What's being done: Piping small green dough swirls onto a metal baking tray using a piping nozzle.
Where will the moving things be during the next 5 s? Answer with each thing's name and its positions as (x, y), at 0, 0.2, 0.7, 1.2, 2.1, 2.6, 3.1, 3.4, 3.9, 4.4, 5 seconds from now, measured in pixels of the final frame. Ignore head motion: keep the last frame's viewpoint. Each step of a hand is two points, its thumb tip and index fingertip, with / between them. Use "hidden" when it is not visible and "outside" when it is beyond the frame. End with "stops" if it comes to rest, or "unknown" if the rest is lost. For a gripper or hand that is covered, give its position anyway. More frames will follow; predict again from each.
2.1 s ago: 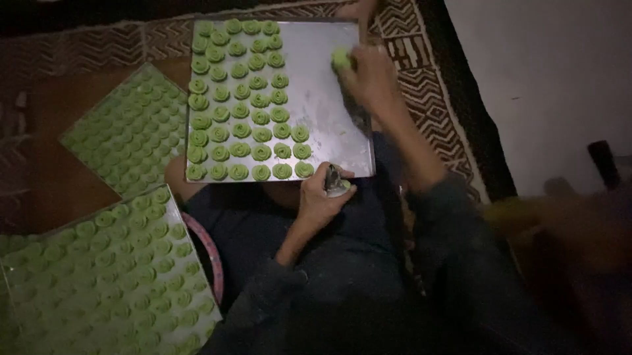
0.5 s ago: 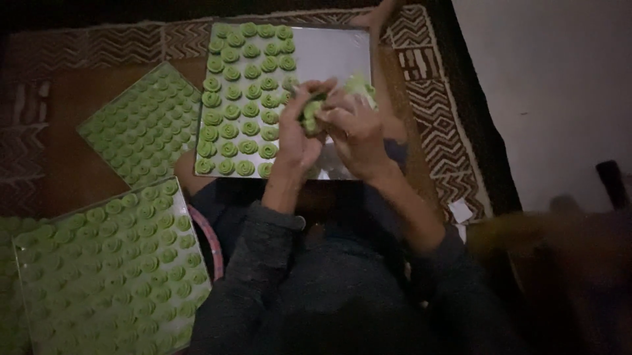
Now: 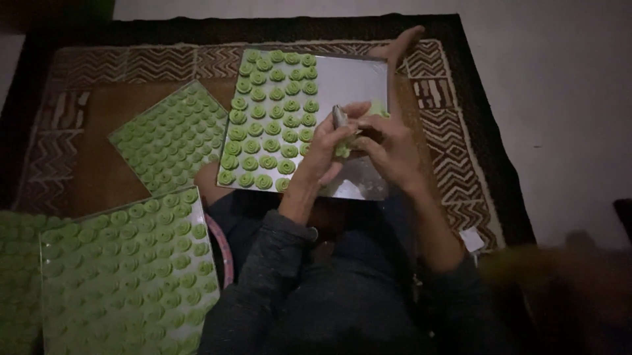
metal piping nozzle: (341, 119) (341, 120) (334, 115) (335, 120) (337, 118) (340, 115) (347, 115) (352, 115) (389, 112) (373, 120) (352, 148)
small green dough swirl: hidden hidden hidden hidden hidden (330, 102) (335, 104) (338, 107) (366, 105) (353, 125) (341, 112)
left hand: (354, 124)/(356, 106) (354, 124)/(357, 114) (342, 115)/(345, 112) (345, 114)/(348, 115) (346, 115)/(349, 114) (347, 113)/(353, 113) (360, 114)/(361, 104) (365, 114)/(369, 110) (351, 127)/(353, 124) (357, 110)/(359, 109) (332, 100)/(336, 96)
right hand: (349, 143)/(353, 123) (352, 131)/(350, 129) (345, 134)/(349, 123) (360, 125)/(350, 119) (350, 122)/(352, 128) (348, 117)/(353, 114) (361, 110)/(361, 124) (369, 109)/(366, 122) (393, 113)/(394, 100) (377, 119)/(379, 101) (349, 151)/(353, 111)

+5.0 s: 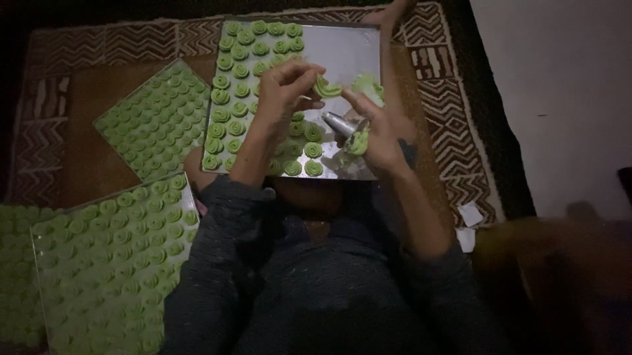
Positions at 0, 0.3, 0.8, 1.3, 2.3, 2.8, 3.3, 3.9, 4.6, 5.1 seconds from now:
metal piping nozzle: (341, 125) (334, 130) (367, 113) (365, 119) (324, 86) (297, 92) (310, 98) (304, 92) (315, 109) (315, 94)
left hand: (316, 74)/(321, 71) (327, 88)/(328, 83) (318, 110)/(319, 103) (317, 109)/(321, 107) (330, 81)/(337, 73) (307, 84)/(312, 94) (284, 84)/(301, 82) (306, 84)/(318, 74) (303, 90)/(324, 88) (324, 92)/(330, 93)
right hand: (337, 128)/(340, 86) (328, 130)/(333, 84) (358, 125)/(366, 75) (358, 123)/(364, 83) (350, 88)/(340, 81) (328, 109)/(320, 76) (302, 122)/(319, 84) (317, 114)/(340, 86) (312, 131)/(315, 97) (330, 100)/(331, 102)

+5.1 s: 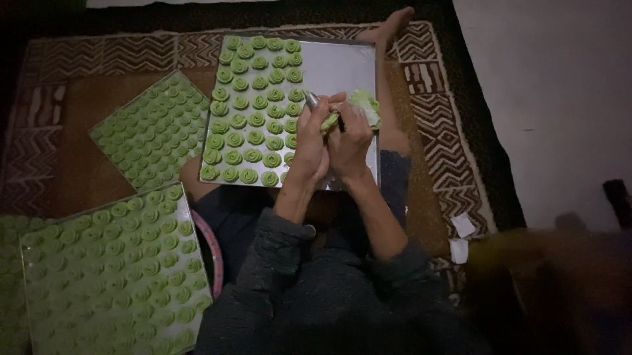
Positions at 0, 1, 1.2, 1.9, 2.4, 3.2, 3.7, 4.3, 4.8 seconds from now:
metal piping nozzle: (313, 103) (326, 102) (332, 102) (349, 116) (336, 138) (362, 117) (365, 124) (353, 100) (320, 104)
small green dough swirl: hidden (314, 95) (318, 94) (325, 118) (317, 95) (315, 96) (312, 106) hidden hidden
left hand: (321, 101)/(327, 101) (337, 101)/(340, 98) (341, 100)/(345, 94) (324, 107)/(329, 103) (303, 87)/(304, 87) (310, 91)/(314, 88) (298, 98)/(317, 86) (336, 92)/(344, 79) (333, 93)/(339, 106)
right hand: (327, 108)/(328, 111) (335, 98)/(341, 107) (336, 104)/(348, 105) (351, 107)/(353, 95) (335, 140)/(335, 102) (350, 118)/(365, 73) (356, 124)/(367, 84) (362, 102)/(367, 96) (348, 124)/(338, 100)

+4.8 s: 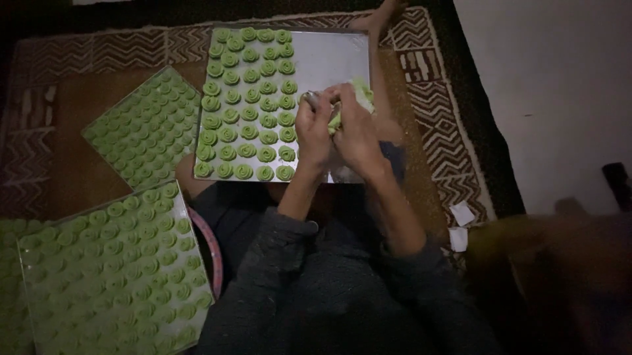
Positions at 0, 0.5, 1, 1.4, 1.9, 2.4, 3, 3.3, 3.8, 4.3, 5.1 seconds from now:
metal piping nozzle: (312, 101) (311, 98) (298, 98) (306, 101) (307, 96) (304, 97) (306, 95) (307, 92) (310, 91) (360, 96) (353, 105)
small green dough swirl: hidden hidden hidden hidden hidden hidden (296, 84) (293, 77) (297, 85) (336, 85) (317, 96)
left hand: (325, 89)/(332, 102) (307, 102)/(320, 90) (318, 109)/(308, 89) (283, 89)/(303, 85) (317, 101)/(327, 82) (308, 91)/(324, 97) (311, 96)/(320, 90) (312, 96)/(319, 88) (319, 92)/(324, 86) (337, 112)/(348, 97) (304, 87)/(308, 88)
right hand: (341, 120)/(330, 96) (337, 94)/(349, 98) (325, 110)/(331, 79) (318, 114)/(316, 104) (320, 121)/(322, 98) (311, 126)/(316, 88) (319, 99)/(320, 100) (315, 92)/(315, 91) (322, 88)/(324, 97) (355, 94)/(369, 92) (359, 98)/(355, 70)

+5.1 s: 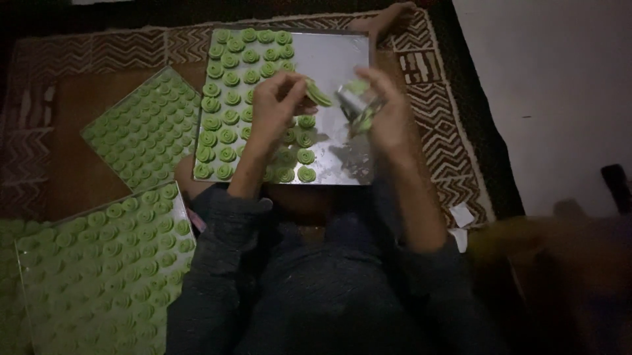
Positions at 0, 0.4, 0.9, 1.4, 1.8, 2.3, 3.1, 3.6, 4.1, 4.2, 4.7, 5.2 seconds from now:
metal piping nozzle: (354, 103) (331, 128) (350, 107) (364, 112) (361, 115) (346, 100) (316, 119) (301, 99) (282, 126) (295, 150) (328, 199) (328, 197)
lump of green dough: (363, 92) (363, 92) (363, 92) (363, 92) (363, 92) (363, 92) (363, 92) (363, 92) (349, 96) (348, 95) (325, 143) (322, 117)
small green dough swirl: (317, 94) (316, 93) (313, 71) (304, 83) stops
left hand: (304, 84)/(308, 84) (303, 83)/(310, 83) (309, 63)/(316, 61) (299, 77)/(302, 73) (312, 77)/(315, 61) (333, 108)/(329, 79) (295, 105)/(309, 100) (322, 100)/(314, 86) (293, 131)/(295, 116) (308, 157)/(309, 141) (345, 207)/(332, 176) (348, 205)/(338, 182)
right hand: (360, 95)/(356, 67) (323, 129)/(326, 86) (341, 110)/(356, 54) (357, 126)/(369, 70) (352, 123)/(363, 77) (353, 100)/(358, 96) (314, 132)/(320, 100) (318, 109)/(328, 97) (351, 113)/(341, 82) (353, 106)/(341, 85) (328, 149)/(325, 132) (325, 122)/(331, 114)

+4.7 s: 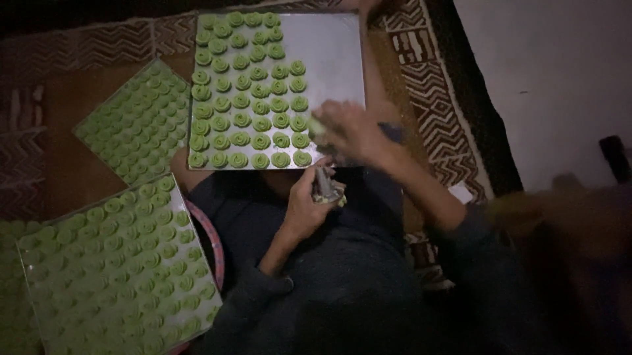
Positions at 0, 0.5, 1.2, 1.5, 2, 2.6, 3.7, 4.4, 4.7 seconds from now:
metal piping nozzle: (325, 185) (325, 184) (323, 181) (325, 185) (307, 176) (290, 122) (301, 94) (312, 94) (306, 95)
lump of green dough: (318, 128) (314, 102) (326, 124) (323, 79) (339, 67) (339, 80) (340, 77) (336, 73) (342, 80)
left hand: (342, 193)/(328, 162) (346, 191)/(334, 168) (342, 189)/(331, 171) (338, 196)/(333, 171) (323, 191)/(305, 147) (296, 126)/(295, 101) (282, 79)/(301, 73) (299, 82)/(306, 74) (289, 82)/(300, 74)
right hand: (322, 135)/(318, 117) (319, 108)/(324, 99) (337, 125)/(335, 116) (325, 77)/(335, 72) (357, 66)/(345, 38) (353, 84)/(342, 65) (341, 83)/(342, 75) (332, 84)/(333, 75) (342, 89)/(336, 83)

